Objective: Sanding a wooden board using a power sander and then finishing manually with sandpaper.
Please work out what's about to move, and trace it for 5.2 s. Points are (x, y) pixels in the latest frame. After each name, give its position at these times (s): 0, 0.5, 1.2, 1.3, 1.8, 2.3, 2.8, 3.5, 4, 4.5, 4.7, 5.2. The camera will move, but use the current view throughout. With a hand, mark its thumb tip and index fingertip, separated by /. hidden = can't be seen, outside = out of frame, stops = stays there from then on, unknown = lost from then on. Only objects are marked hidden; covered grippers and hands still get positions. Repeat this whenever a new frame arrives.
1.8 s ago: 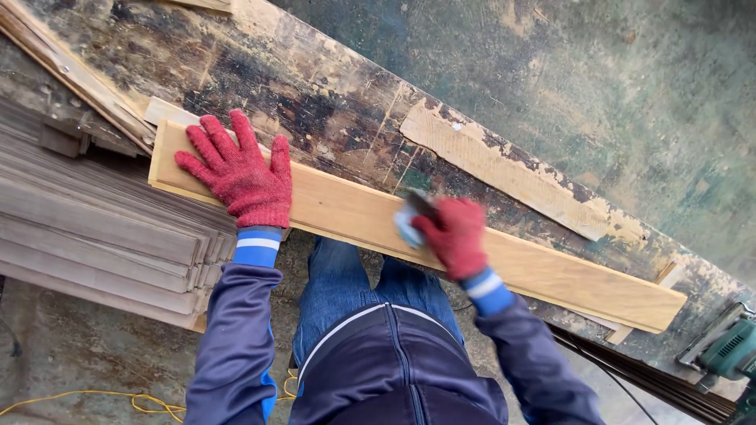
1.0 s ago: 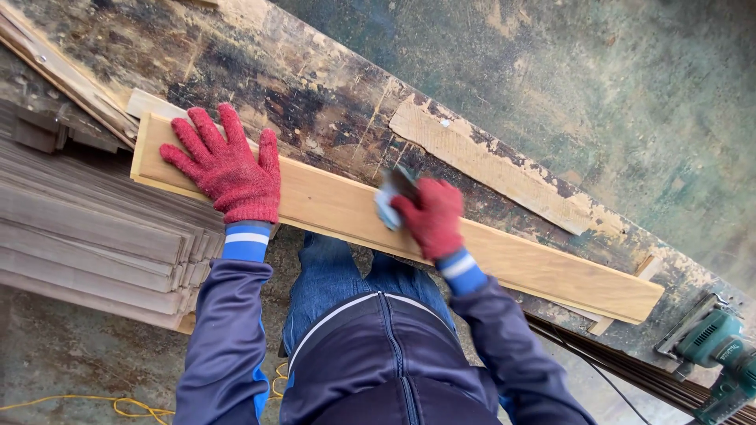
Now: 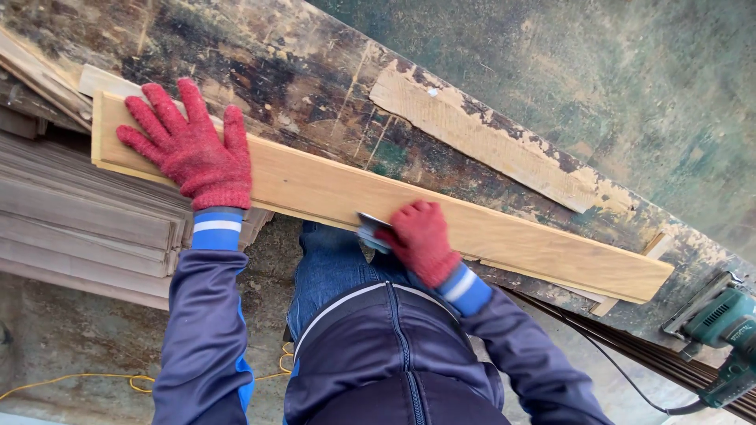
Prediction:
folded piece of sandpaper: (376, 231) (344, 232) (387, 236) (411, 240) (452, 245) (510, 268) (491, 264) (452, 254) (540, 276) (537, 271) (557, 277) (596, 276)
left hand: (236, 108)/(183, 79) (330, 135)/(297, 96) (332, 132)/(298, 93) (332, 132)/(298, 93) (418, 157)/(432, 125) (468, 173)/(454, 140) (472, 183)/(456, 151) (470, 182)/(454, 151) (470, 182)/(452, 151) (461, 187)/(442, 154) (458, 187)/(438, 155) (435, 188)/(431, 157)
right hand: (376, 231)/(397, 226) (354, 233)/(369, 225) (394, 237)/(410, 231) (418, 240)/(434, 236) (451, 248)/(474, 245) (502, 267)/(525, 270) (488, 266)/(509, 267) (453, 256)/(474, 255) (530, 275)/(552, 280) (533, 271)/(552, 273) (549, 277)/(570, 281) (589, 278)/(608, 279)

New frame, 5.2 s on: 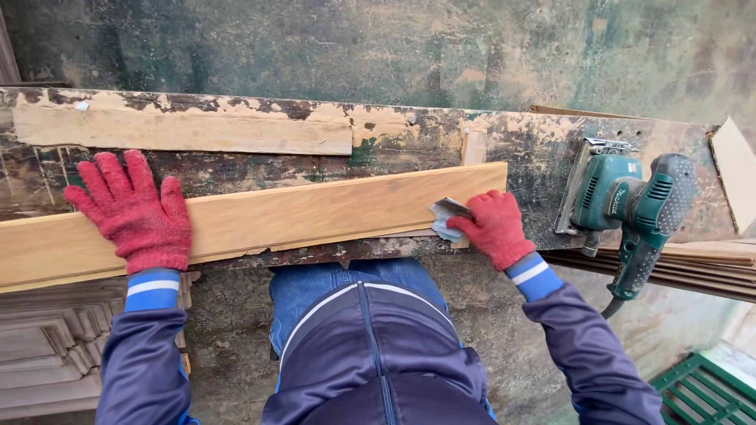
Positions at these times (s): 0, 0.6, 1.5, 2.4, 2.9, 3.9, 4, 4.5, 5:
folded piece of sandpaper: (450, 218) (474, 213) (517, 198) (236, 238) (257, 239) (476, 216) (523, 202) (455, 201) (395, 175)
left hand: (174, 177)/(131, 145) (168, 176)/(130, 146) (175, 173)/(138, 142) (162, 147)/(122, 113) (148, 155)/(106, 117) (167, 187)/(153, 154) (165, 196)/(148, 162) (13, 247)/outside (31, 222)/outside
right hand: (442, 223)/(466, 218) (467, 218)/(490, 216) (514, 209)/(541, 211) (233, 241)/(259, 233) (243, 240)/(276, 239) (471, 224)/(501, 229) (506, 219)/(533, 226) (457, 221)/(475, 197) (398, 208)/(404, 184)

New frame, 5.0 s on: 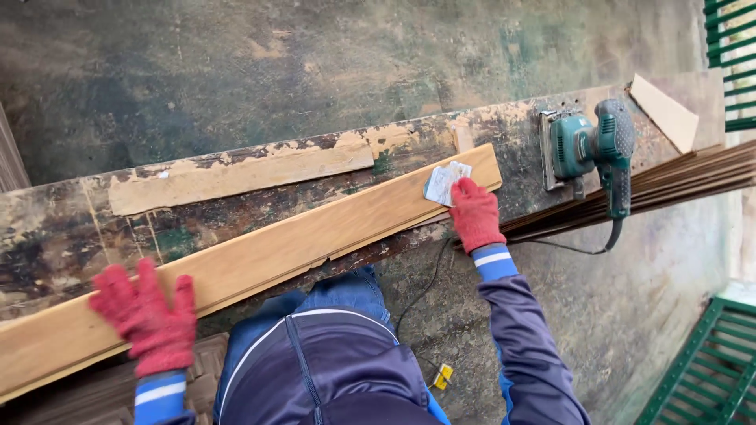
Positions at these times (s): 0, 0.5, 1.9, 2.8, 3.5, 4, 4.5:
folded piece of sandpaper: (446, 183) (335, 217) (356, 227) (375, 182) (329, 220) (319, 229) (363, 225)
right hand: (456, 209)/(457, 187) (324, 238)/(327, 216) (363, 235)/(362, 215) (368, 195)/(370, 185) (341, 233)/(336, 209) (332, 238)/(322, 216) (375, 234)/(364, 216)

